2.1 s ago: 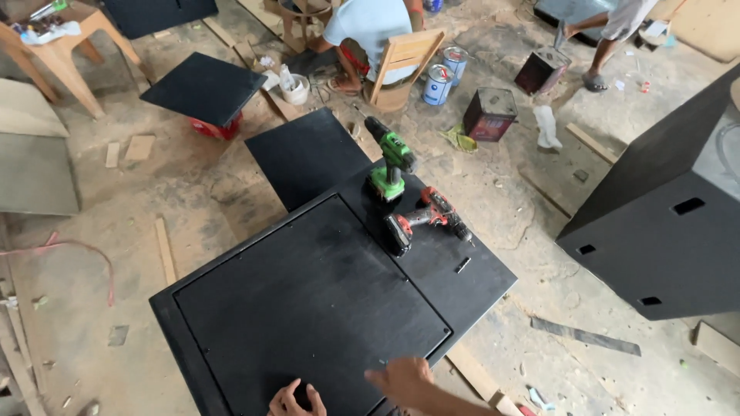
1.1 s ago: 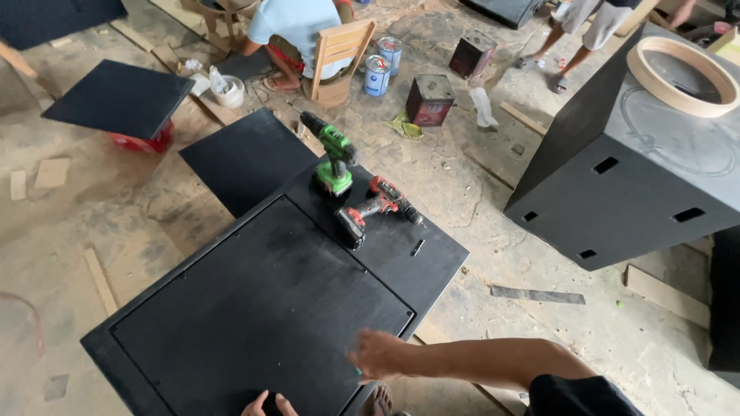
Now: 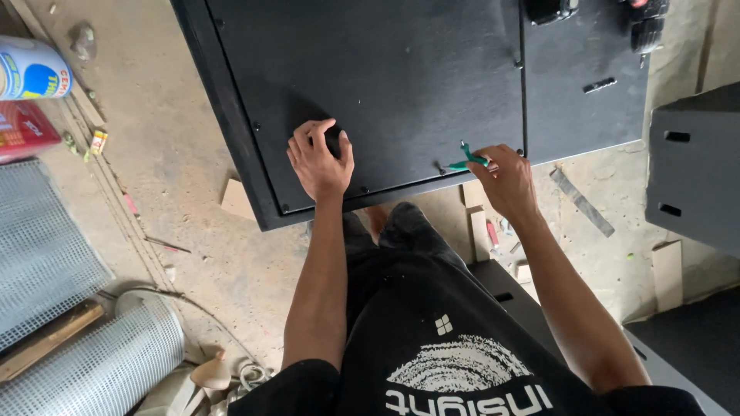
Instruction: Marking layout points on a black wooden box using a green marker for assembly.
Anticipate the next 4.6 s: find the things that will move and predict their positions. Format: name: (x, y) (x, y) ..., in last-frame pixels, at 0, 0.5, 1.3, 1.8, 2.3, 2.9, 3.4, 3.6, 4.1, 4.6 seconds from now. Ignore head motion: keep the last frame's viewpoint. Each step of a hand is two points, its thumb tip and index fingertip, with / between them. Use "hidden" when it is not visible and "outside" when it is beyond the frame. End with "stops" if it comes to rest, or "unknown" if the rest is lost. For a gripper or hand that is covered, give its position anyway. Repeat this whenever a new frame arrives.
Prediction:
teal-handled hex key: (472, 161) (452, 181) (440, 180) (437, 183) (444, 179) (456, 174) (465, 175) (465, 185) (443, 166) (463, 184)
right hand: (469, 163)/(473, 155) (461, 177)/(459, 174) (447, 178)/(451, 173) (456, 175)/(459, 178) (451, 181)/(453, 177) (457, 174)/(438, 135) (461, 189)/(459, 149) (470, 217)/(483, 175) (442, 173)/(457, 192) (452, 217)/(466, 198)

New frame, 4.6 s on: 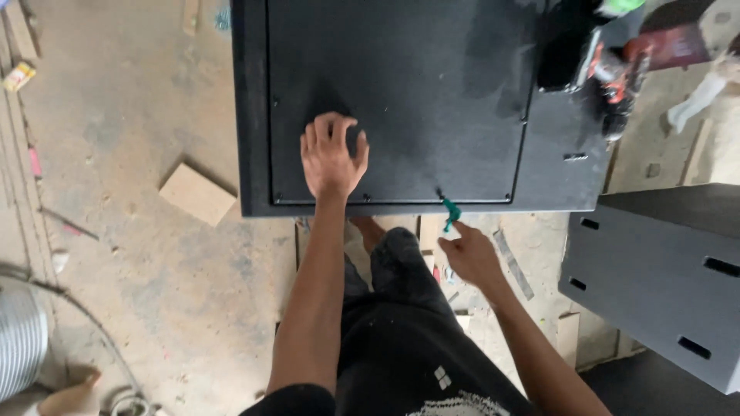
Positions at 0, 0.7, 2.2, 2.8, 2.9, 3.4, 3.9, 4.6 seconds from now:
teal-handled hex key: (452, 210) (446, 200) (459, 203) (436, 195) (425, 194) (455, 192) (383, 170) (447, 212)
left hand: (359, 132)/(353, 125) (356, 133)/(353, 125) (357, 132)/(354, 125) (388, 178)/(380, 178) (396, 203)/(393, 213) (413, 165)/(406, 171) (380, 183)/(372, 180) (450, 222)/(432, 195)
right hand: (438, 240)/(450, 225) (433, 215)/(436, 224) (474, 201)/(475, 208) (432, 201)/(426, 213) (421, 194)/(417, 200) (448, 195)/(446, 217) (453, 196)/(452, 185) (449, 208)/(445, 207)

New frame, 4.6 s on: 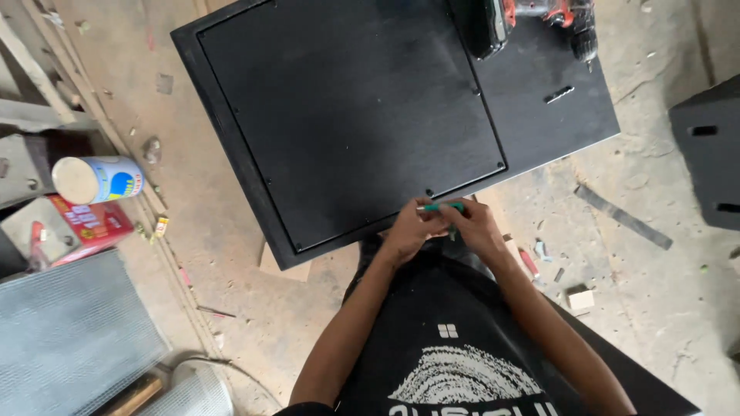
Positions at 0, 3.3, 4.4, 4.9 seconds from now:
teal-handled hex key: (445, 208) (516, 130) hidden hidden
right hand: (443, 205)/(444, 204) (511, 134)/(508, 116) unknown

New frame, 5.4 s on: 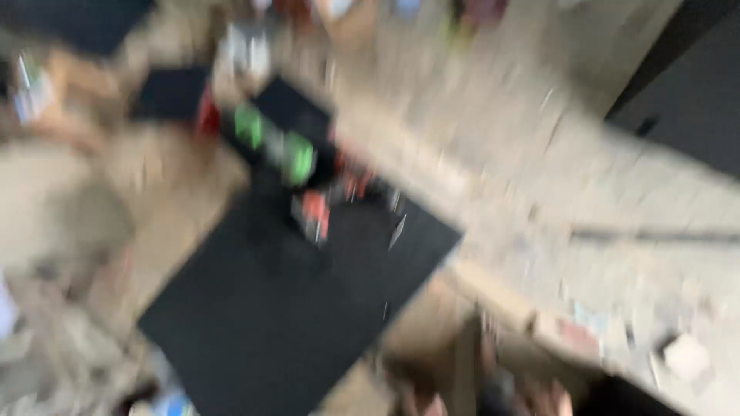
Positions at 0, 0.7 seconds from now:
left hand: (429, 395)/(417, 383) (232, 393)/(235, 387)
right hand: (530, 331)/(533, 339) (355, 363)/(351, 354)

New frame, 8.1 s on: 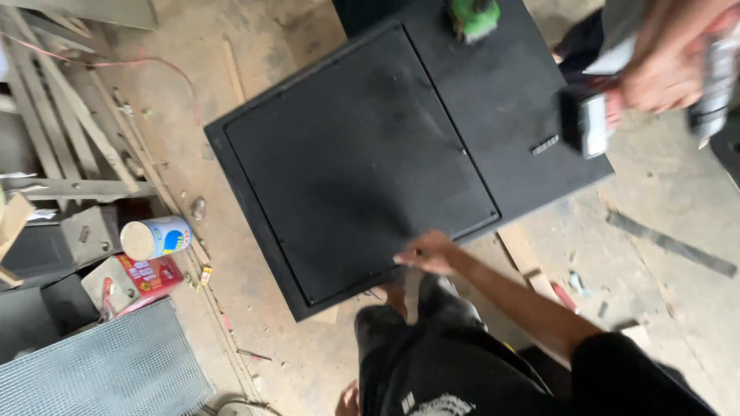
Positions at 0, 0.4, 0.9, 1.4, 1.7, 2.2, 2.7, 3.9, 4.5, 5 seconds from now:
teal-handled hex key: hidden (360, 319) (514, 196) (488, 129) (474, 138) (468, 141) (463, 145) (476, 133) (469, 127) (475, 130)
left hand: (356, 386)/(354, 379) (352, 296)/(366, 289) (476, 212)/(462, 197) (470, 146)/(459, 146) (466, 144)/(459, 144) (466, 145)/(461, 146) (443, 165)/(422, 151) (363, 186)/(349, 182) stops
right hand: (398, 263)/(419, 257) (357, 297)/(349, 285) (493, 197)/(492, 190) (478, 139)/(470, 135) (470, 143)/(468, 142) (455, 133)/(466, 116) (472, 139)/(487, 132) (480, 130)/(470, 125) (487, 151)/(467, 148) (481, 128)/(474, 126)

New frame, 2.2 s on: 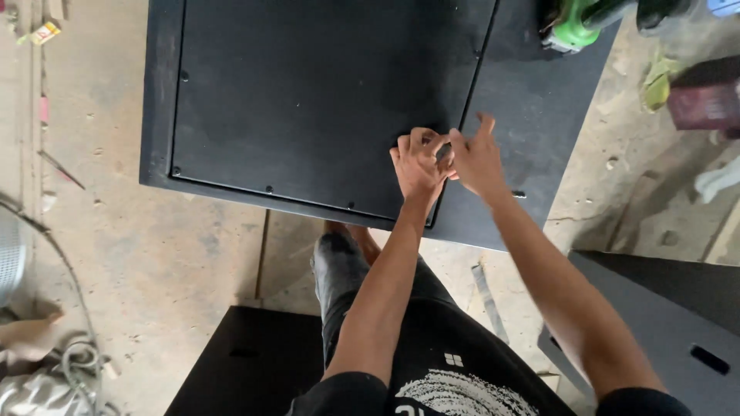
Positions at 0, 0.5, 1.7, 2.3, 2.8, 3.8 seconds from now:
teal-handled hex key: (456, 148) (449, 146) (473, 148) (473, 137) (473, 144) (477, 146)
left hand: (451, 149)/(447, 146) (420, 150)/(414, 120) (329, 102)/(319, 84) stops
right hand: (455, 131)/(473, 123) (462, 148)/(478, 153) (481, 149)/(473, 136) (468, 172)/(453, 154) (482, 147)/(474, 139) (484, 160)/(476, 147)

